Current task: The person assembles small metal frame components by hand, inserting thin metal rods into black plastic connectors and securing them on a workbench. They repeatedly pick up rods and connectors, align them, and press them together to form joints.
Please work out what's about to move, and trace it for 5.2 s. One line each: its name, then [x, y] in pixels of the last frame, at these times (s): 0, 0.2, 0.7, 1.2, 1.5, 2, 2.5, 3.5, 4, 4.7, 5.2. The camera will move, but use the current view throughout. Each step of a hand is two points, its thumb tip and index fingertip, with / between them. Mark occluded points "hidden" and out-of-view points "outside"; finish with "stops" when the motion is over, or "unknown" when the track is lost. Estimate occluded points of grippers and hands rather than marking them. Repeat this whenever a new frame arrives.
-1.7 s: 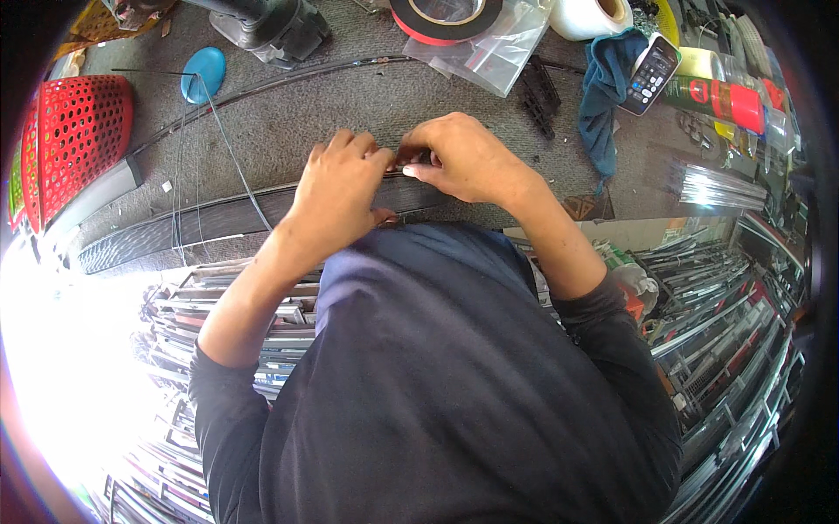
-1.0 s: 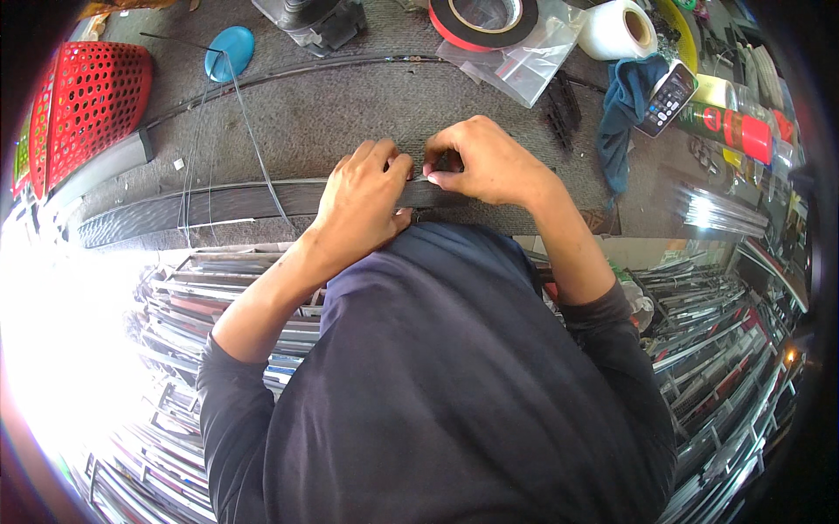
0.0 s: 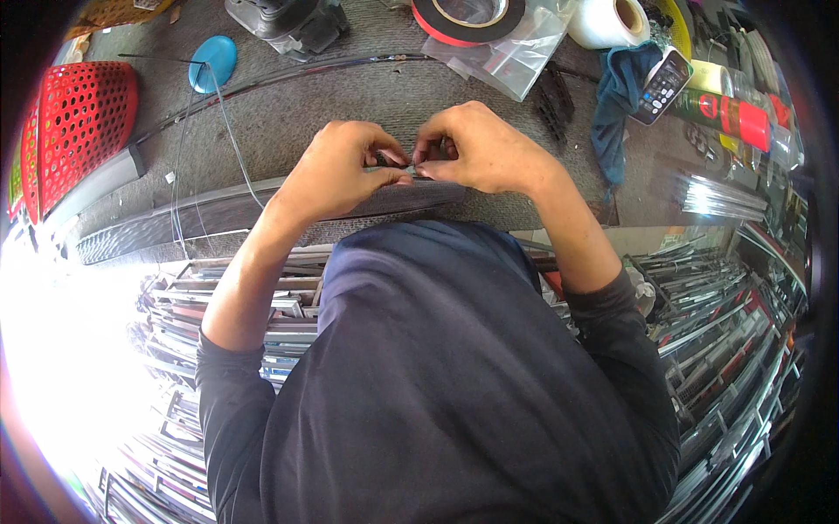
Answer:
small cord clip: [410, 170] [413, 169] [412, 170] [413, 166] [411, 162] [413, 153] [412, 151] [414, 141] [414, 140] [411, 129] [412, 129]
left hand: [403, 177]/[399, 158] [400, 174]/[397, 160] [398, 172]/[392, 161] [399, 176]/[396, 164] [393, 176]/[397, 161] [396, 164]/[398, 150] [388, 165]/[392, 151] [389, 159]/[395, 147] [397, 156]/[404, 142] [395, 136]/[400, 122] [395, 139]/[400, 127]
right hand: [426, 171]/[421, 153] [423, 169]/[417, 152] [422, 172]/[420, 155] [427, 171]/[425, 155] [427, 166]/[424, 151] [426, 155]/[425, 141] [427, 151]/[426, 138] [423, 141]/[424, 127] [425, 142]/[423, 129] [424, 135]/[425, 120] [429, 136]/[430, 127]

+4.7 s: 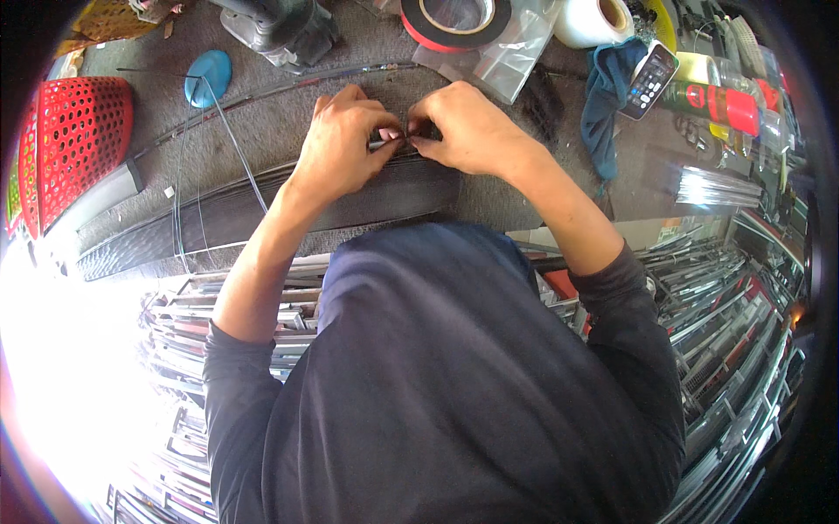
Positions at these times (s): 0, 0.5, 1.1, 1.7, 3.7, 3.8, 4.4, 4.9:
long black pleated mesh strip: [245, 210] [243, 213] [245, 214] [238, 214] [189, 214] [185, 216] [192, 222] [192, 222]
bunch of thin grey cords: [236, 151] [236, 151] [236, 151] [236, 151] [267, 141] [268, 140] [297, 155] [369, 306]
left hand: [389, 144]/[394, 130] [390, 147]/[394, 134] [389, 141]/[390, 132] [393, 211]/[391, 144] [385, 169]/[385, 139] [386, 171]/[387, 139] [395, 215]/[398, 210] [498, 344]/[507, 345]
right hand: [418, 141]/[418, 127] [423, 142]/[424, 134] [431, 137]/[428, 126] [440, 208]/[432, 136] [636, 324]/[634, 322] [642, 322]/[640, 320] [641, 315]/[635, 312] [512, 331]/[511, 296]

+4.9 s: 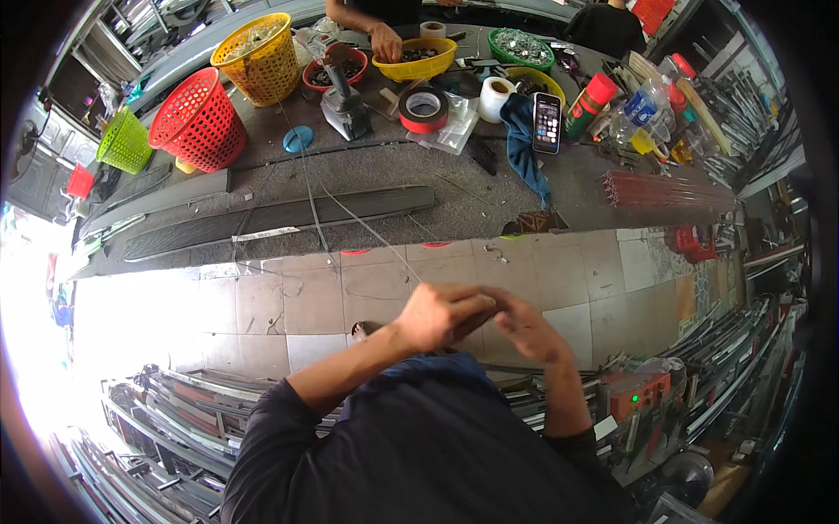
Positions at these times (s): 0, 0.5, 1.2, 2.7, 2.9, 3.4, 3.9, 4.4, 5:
long black pleated mesh strip: [262, 219] [262, 219] [262, 219] [270, 221] [277, 221] [269, 222] [288, 222] [275, 227] [273, 223]
bunch of thin grey cords: [367, 229] [364, 223] [305, 228] [310, 187] [310, 187] [310, 187] [310, 187] [310, 187] [308, 201]
left hand: [481, 316]/[488, 308] [441, 292]/[452, 280] [478, 320]/[483, 311] [400, 219]/[400, 187] [405, 217]/[404, 190] stops
right hand: [502, 331]/[494, 301] [597, 275]/[595, 265] [626, 286]/[621, 276] [417, 226]/[420, 222] [412, 226]/[415, 221] [402, 230]/[407, 221] [394, 235]/[401, 220] [385, 236]/[395, 222] [588, 373]/[589, 375]

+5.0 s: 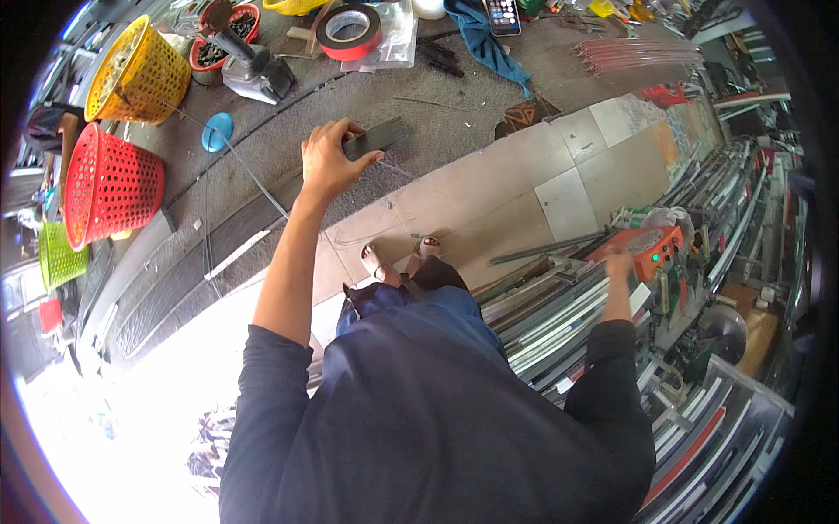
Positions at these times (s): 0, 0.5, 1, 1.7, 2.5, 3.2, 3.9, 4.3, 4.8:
bunch of thin grey cords: [260, 183] [256, 178] [277, 200] [251, 226] [246, 238] [231, 262] [233, 296] [211, 311] [182, 318]
left hand: [378, 158]/[358, 134] [350, 204]/[330, 183] [244, 288]/[230, 299] [309, 284]/[294, 258] [263, 309]/[265, 308] [271, 334]/[270, 329] [224, 337]/[224, 336] [179, 390]/[184, 395] [150, 423]/[153, 423]
right hand: [607, 244]/[608, 246] [568, 168]/[578, 163] [323, 220]/[328, 211] [267, 271]/[276, 267] [283, 257]/[305, 233] [237, 317]/[243, 324] [201, 278]/[199, 299] [194, 265]/[195, 282] [187, 233]/[186, 248]

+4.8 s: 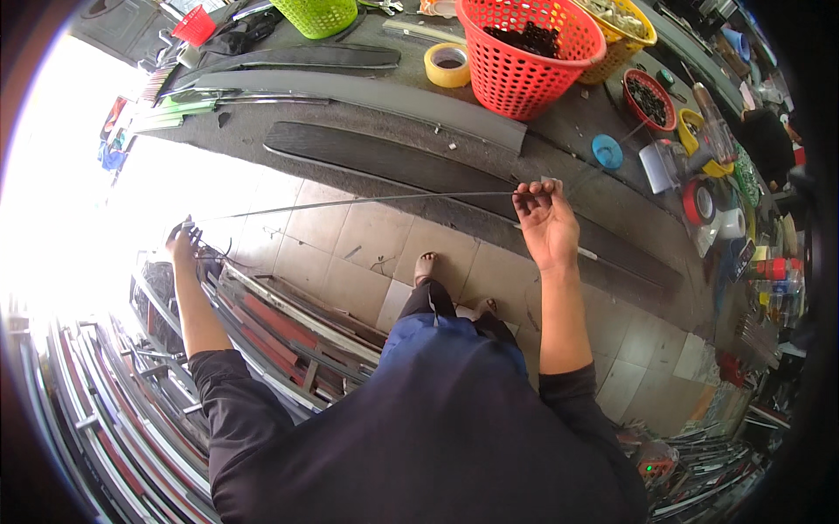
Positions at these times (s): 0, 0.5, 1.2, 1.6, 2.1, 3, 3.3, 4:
long black pleated mesh strip: [459, 183] [459, 183] [459, 183] [459, 183] [511, 216] [501, 193] [502, 196] [495, 206]
bunch of thin grey cords: [393, 198] [368, 96] [447, 113] stops
thin metal needle rod: hidden hidden hidden [688, 289] [687, 319] [504, 238] [502, 238] [496, 241]
left hand: [188, 216]/[189, 219] [196, 85]/[192, 81] [396, 166]/[409, 142] [420, 202]/[444, 151] [425, 196]/[437, 169] [495, 208]/[500, 186] [494, 206]/[500, 185] [487, 218]/[498, 195]
right hand: [558, 183]/[547, 191] [519, 114]/[501, 130] [610, 280]/[608, 282] [688, 309]/[695, 302] [689, 314]/[687, 318] [494, 269]/[492, 260] [496, 269]/[495, 261] [491, 258]/[491, 258]

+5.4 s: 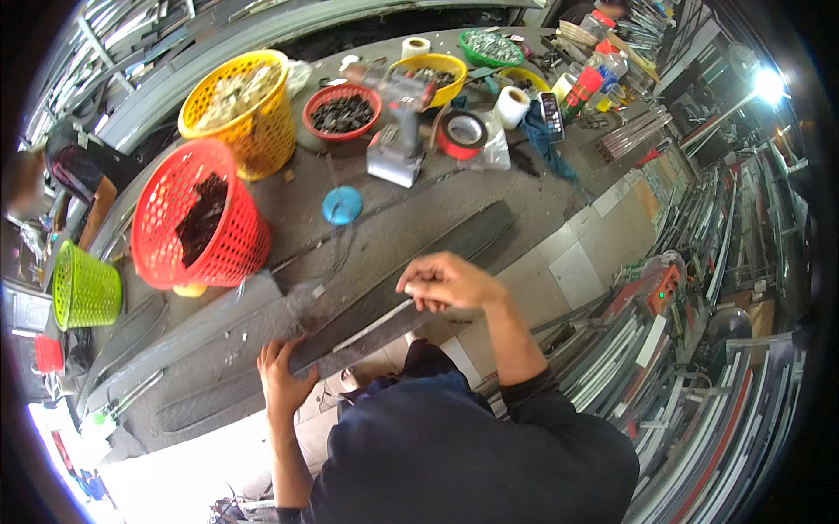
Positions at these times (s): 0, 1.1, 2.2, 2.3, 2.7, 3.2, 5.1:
long black pleated mesh strip: [330, 337] [348, 341] stops
bunch of thin grey cords: [216, 312] [216, 312] [216, 312] [216, 312] [216, 312] [241, 297] [230, 319]
left hand: [312, 367]/[300, 341] [295, 364]/[282, 350] [299, 361]/[284, 347] [300, 359]/[284, 346] [301, 352]/[286, 338] [304, 346]/[292, 335] [97, 423]/[97, 417]
right hand: [408, 287]/[400, 293] [434, 87]/[430, 84] [409, 95]/[410, 90] [409, 90]/[412, 87] [464, 100]/[467, 107] [369, 214]/[380, 210] [539, 140]/[535, 146]

